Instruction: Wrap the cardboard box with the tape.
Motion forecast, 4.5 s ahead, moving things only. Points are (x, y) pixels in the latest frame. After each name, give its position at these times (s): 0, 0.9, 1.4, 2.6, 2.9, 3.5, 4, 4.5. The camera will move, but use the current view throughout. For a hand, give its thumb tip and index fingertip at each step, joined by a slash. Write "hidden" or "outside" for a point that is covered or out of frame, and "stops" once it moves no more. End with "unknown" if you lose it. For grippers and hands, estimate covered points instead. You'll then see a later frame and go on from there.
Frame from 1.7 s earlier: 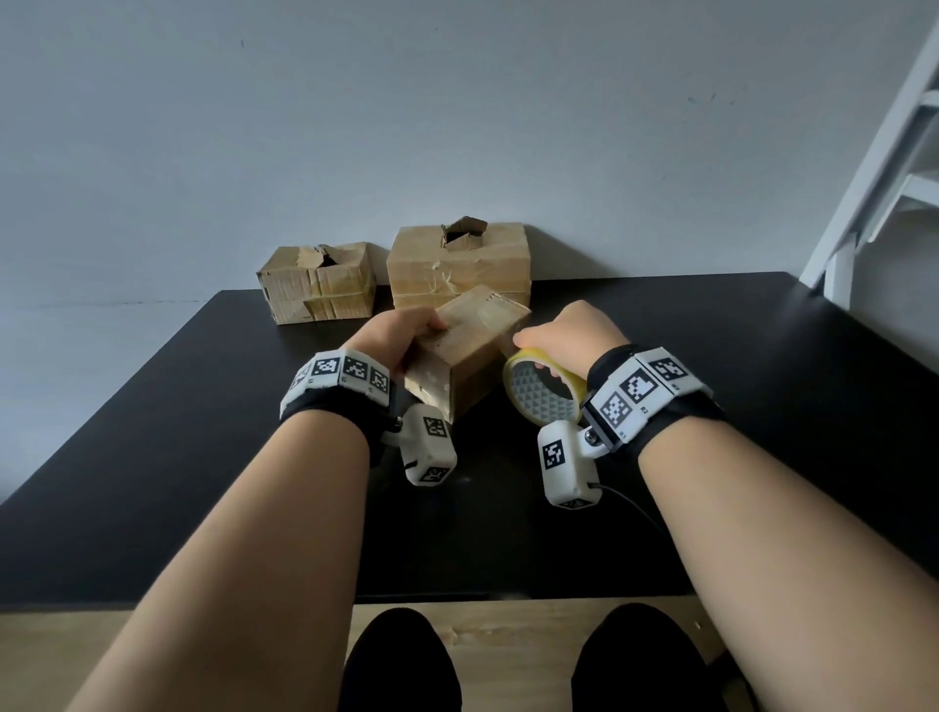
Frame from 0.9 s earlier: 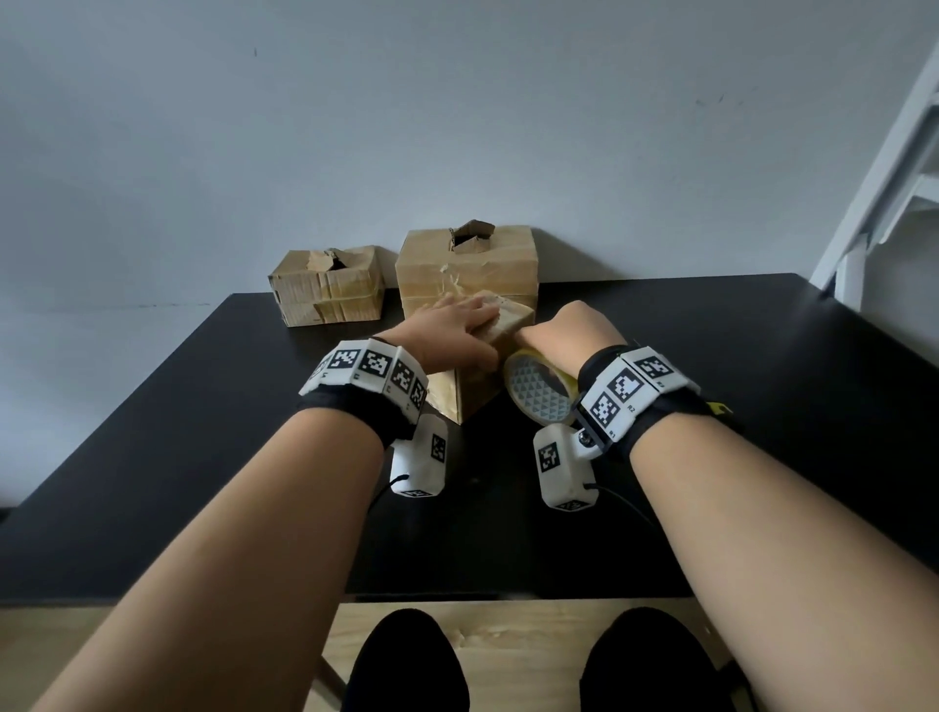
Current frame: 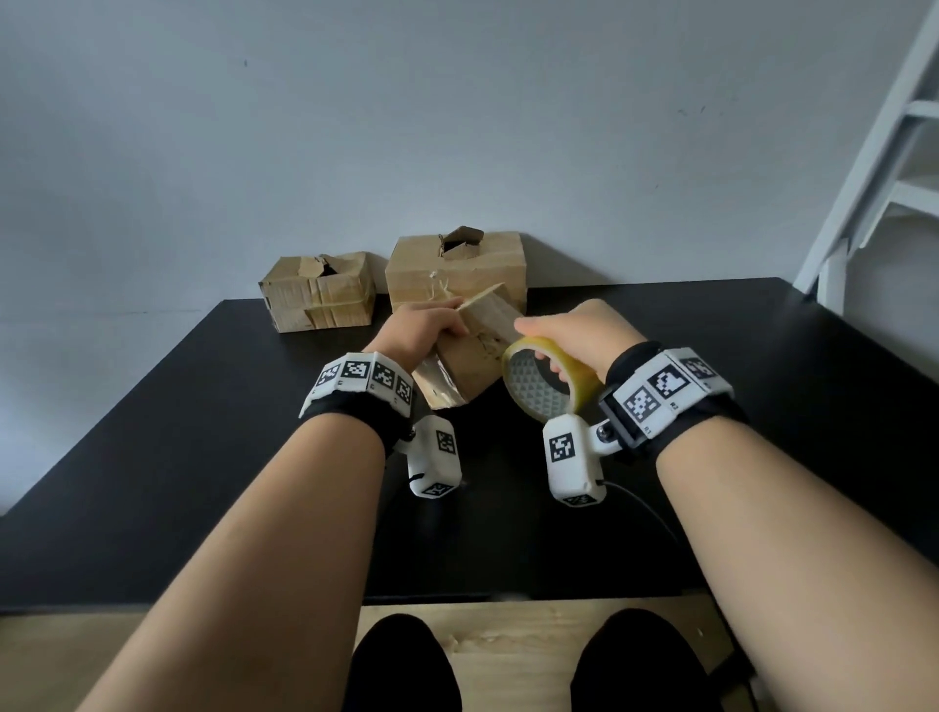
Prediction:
small taped cardboard box: (469, 346) (461, 355) (456, 361) (447, 367) (441, 359) (443, 346) (436, 345) (434, 349)
yellow tape roll: (549, 379) (531, 401) (517, 393) (502, 330) (505, 341) (508, 395) (480, 387) (476, 387)
left hand: (464, 331)/(475, 305) (441, 335)/(444, 344) (440, 336)/(456, 338) (463, 343)/(477, 327) (437, 327)/(457, 336) (417, 324)/(426, 341) (409, 327)/(429, 298) (419, 336)/(433, 311)
right hand: (517, 321)/(534, 354) (504, 359)/(517, 384) (490, 351)/(508, 365) (479, 270)/(498, 300) (482, 289)/(499, 317) (470, 347)/(503, 368) (450, 337)/(471, 351) (437, 329)/(469, 342)

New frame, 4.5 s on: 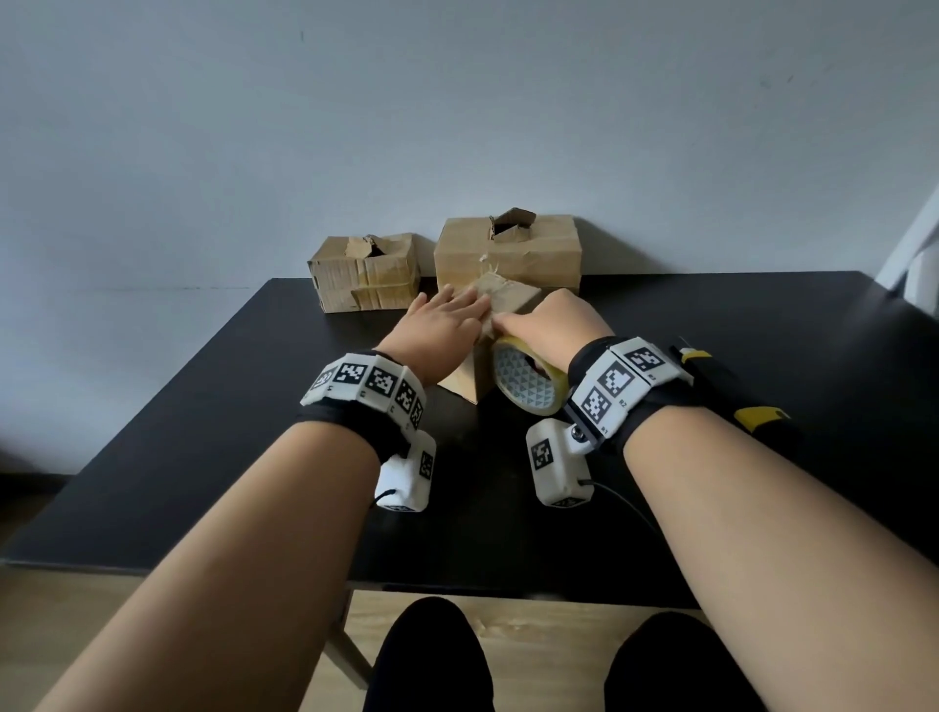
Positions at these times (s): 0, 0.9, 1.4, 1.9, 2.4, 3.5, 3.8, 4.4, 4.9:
small taped cardboard box: (484, 335) (506, 357) (506, 337) (500, 339) (495, 339) (491, 350) (503, 331) (497, 325) (485, 331)
yellow tape roll: (528, 376) (563, 318) (585, 374) (577, 388) (555, 384) (550, 323) (575, 375) (542, 376) (539, 376)
left hand: (471, 322)/(484, 296) (520, 333)/(529, 302) (492, 322)/(508, 323) (478, 323)/(487, 334) (464, 327)/(493, 299) (492, 303)/(501, 285) (476, 301)/(492, 287) (453, 321)/(489, 294) (467, 355)/(459, 291)
right hand: (490, 315)/(523, 329) (545, 259)/(563, 294) (558, 308)/(587, 354) (546, 346)/(577, 351) (531, 337)/(552, 341) (526, 263)/(562, 291) (539, 335)/(562, 346) (505, 323)/(537, 337) (510, 326)/(540, 351)

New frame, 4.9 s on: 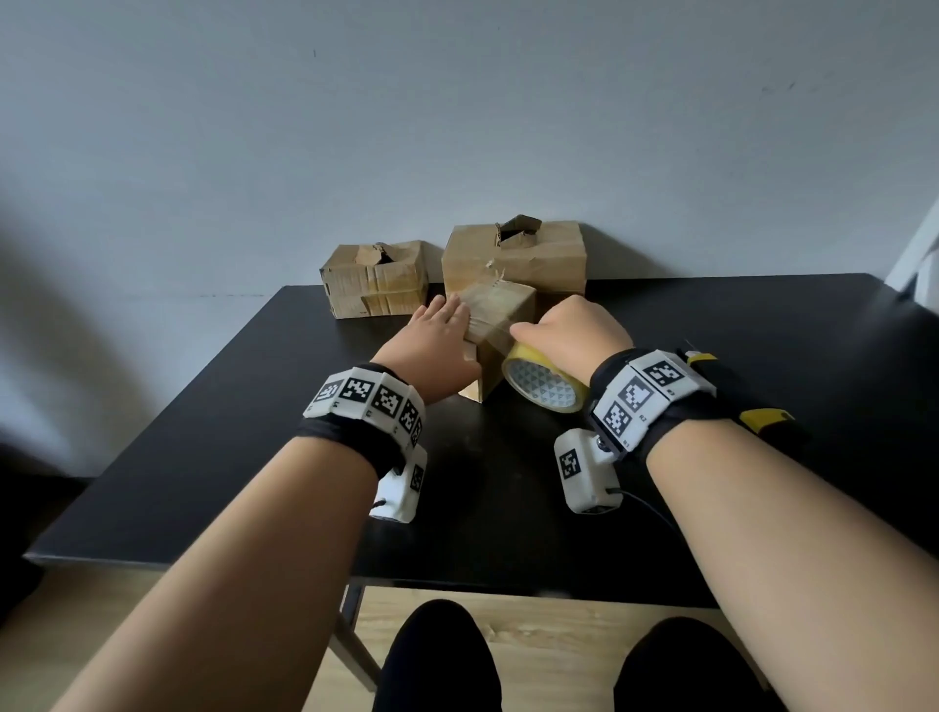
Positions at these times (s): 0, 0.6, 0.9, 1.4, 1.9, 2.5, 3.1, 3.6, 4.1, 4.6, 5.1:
small taped cardboard box: (491, 335) (496, 331) (494, 331) (501, 341) (513, 331) (485, 333) (487, 336) (496, 338) (512, 345) (523, 338) (508, 332)
yellow tape roll: (544, 379) (550, 383) (548, 381) (563, 332) (584, 386) (551, 378) (539, 378) (549, 383) (576, 338) (595, 362) (567, 386)
left hand: (474, 358)/(465, 296) (477, 340)/(483, 296) (488, 331)/(483, 297) (493, 325)/(495, 324) (491, 327)/(494, 318) (459, 326)/(464, 339) (463, 318)/(475, 303) (485, 331)/(495, 311) (509, 316)/(510, 311) (505, 301)/(505, 321) (469, 295)/(473, 330)
right hand: (515, 329)/(545, 354) (512, 333)/(545, 349) (510, 327)/(546, 352) (538, 273)/(570, 308) (542, 337)/(591, 363) (517, 340)/(543, 345) (504, 337)/(529, 351) (512, 341)/(535, 352) (543, 274)/(591, 294) (555, 315)/(585, 326) (532, 334)/(568, 358)

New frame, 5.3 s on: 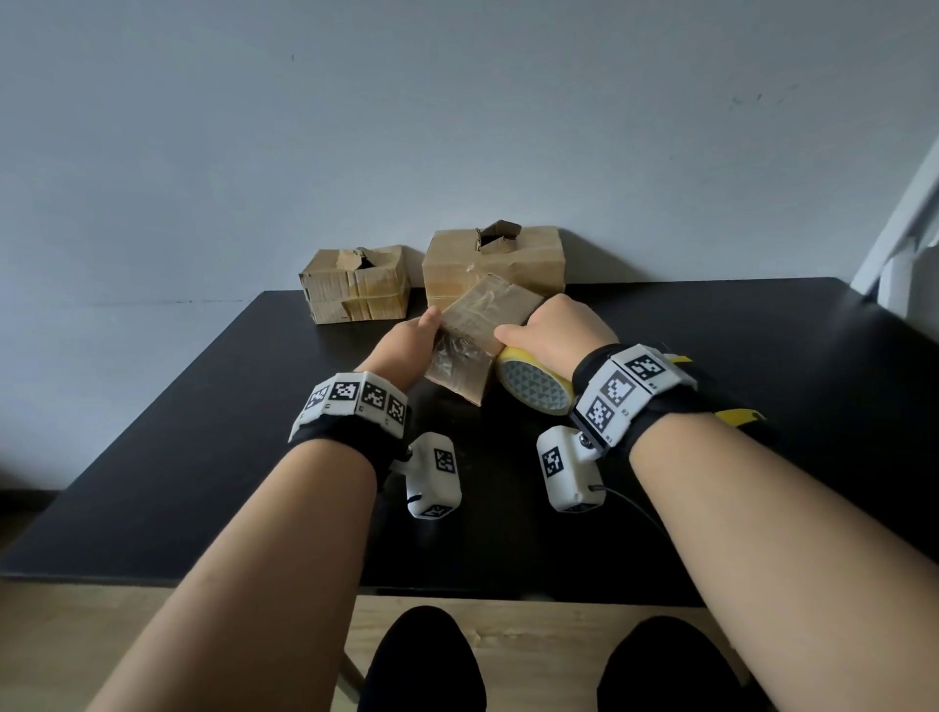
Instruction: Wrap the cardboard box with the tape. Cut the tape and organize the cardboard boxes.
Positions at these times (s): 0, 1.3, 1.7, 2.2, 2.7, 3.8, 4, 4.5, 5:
yellow tape roll: (536, 380) (540, 380) (546, 385) (535, 333) (563, 393) (552, 379) (554, 373) (558, 366) (558, 366)
left hand: (436, 307)/(445, 342) (479, 330)/(487, 309) (496, 347)/(490, 317) (479, 318)/(483, 295) (469, 311)/(477, 291) (484, 348)/(489, 322) (495, 339)/(493, 333) (527, 331)/(493, 332) (517, 331)/(492, 336)
right hand: (499, 330)/(532, 352) (504, 337)/(527, 351) (512, 343)/(544, 362) (508, 279)/(527, 309) (514, 344)/(559, 369) (508, 338)/(547, 358) (520, 318)/(550, 344) (661, 356)/(672, 368) (703, 408)/(703, 380)

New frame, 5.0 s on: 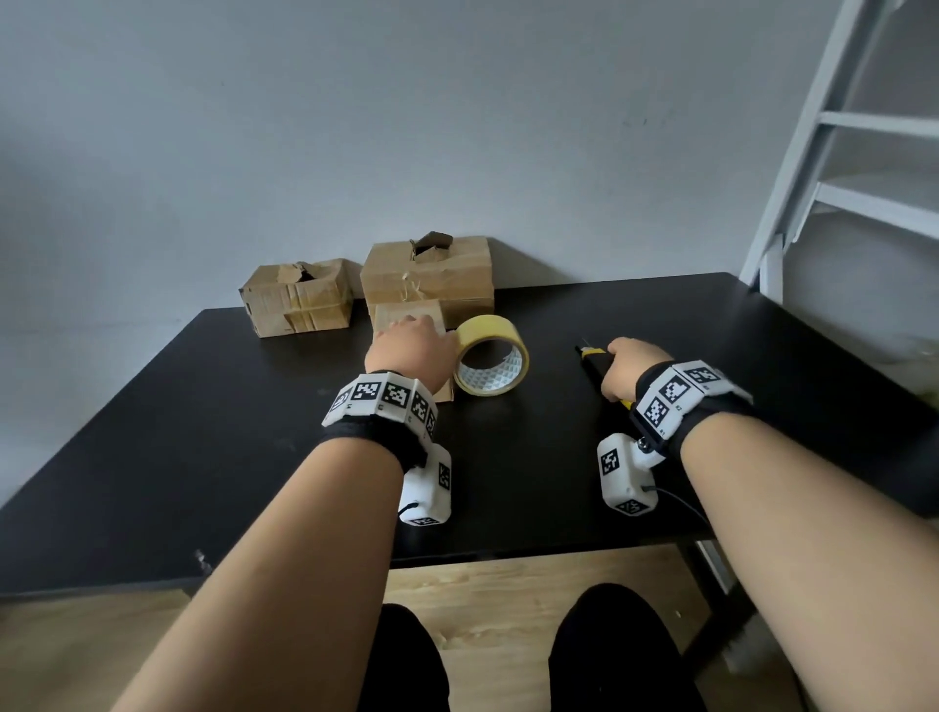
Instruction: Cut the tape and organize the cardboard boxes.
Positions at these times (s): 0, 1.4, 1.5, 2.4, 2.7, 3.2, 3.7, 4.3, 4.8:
small taped cardboard box: (411, 342) (399, 360) (399, 361) (388, 354) (375, 355) (383, 358) (399, 364) (384, 338) (384, 338)
yellow tape roll: (489, 355) (489, 355) (489, 355) (489, 355) (481, 370) (480, 345) (487, 325) (497, 320) (512, 323)
black and yellow utility knife: (602, 368) (503, 385) (510, 378) (552, 383) stops
left hand: (446, 328)/(426, 336) (424, 337)/(422, 332) (424, 337)/(422, 335) (428, 338)/(424, 350) (439, 344)/(428, 344) (431, 354)/(426, 339) (452, 320)/(457, 302) (469, 297)/(473, 289) (482, 294)/(483, 289)
right hand: (614, 387)/(615, 364) (483, 366)/(479, 360) (490, 357)/(486, 354) (524, 321)/(516, 326) (468, 333)/(468, 333) (484, 333)/(470, 330) (494, 313)/(483, 304) (487, 307)/(494, 300) (511, 307)/(510, 298)

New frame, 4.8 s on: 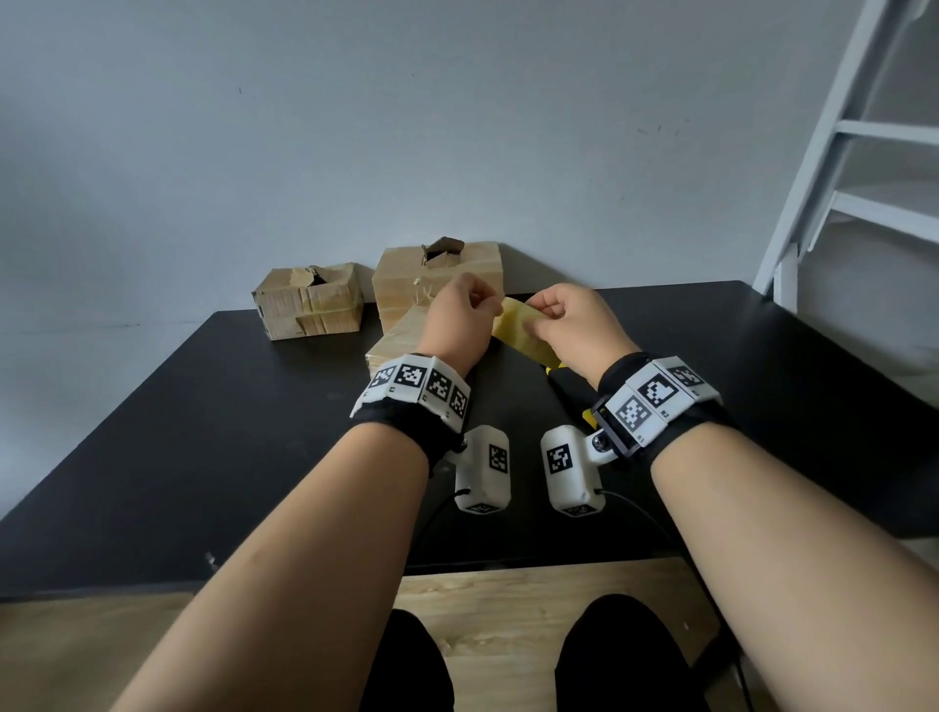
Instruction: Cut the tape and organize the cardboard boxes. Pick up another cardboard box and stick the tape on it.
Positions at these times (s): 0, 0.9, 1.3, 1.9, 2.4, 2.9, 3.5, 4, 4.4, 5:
small taped cardboard box: (403, 346) (403, 346) (403, 346) (403, 346) (403, 346) (386, 377) (387, 322) (398, 305) (410, 322) (449, 277)
yellow tape roll: (525, 330) (518, 337) (520, 333) (553, 330) (560, 346) (588, 355) (588, 355) (588, 355) (588, 355) hidden
left hand: (494, 301)/(496, 296) (483, 313)/(494, 311) (487, 299)/(495, 297) (455, 306)/(470, 303) (396, 339)/(420, 329) (401, 346)/(400, 330) (411, 324)/(410, 308) (443, 317)/(441, 338) (435, 333)/(413, 306) (436, 298)/(420, 288)
right hand: (524, 314)/(522, 304) (513, 316)/(512, 309) (515, 314)/(512, 305) (565, 326)/(561, 324) (565, 343)/(567, 343) (447, 354)/(452, 362) (478, 322)/(472, 316) (497, 316)/(480, 310) (481, 297)/(501, 300) (518, 284)/(527, 288)

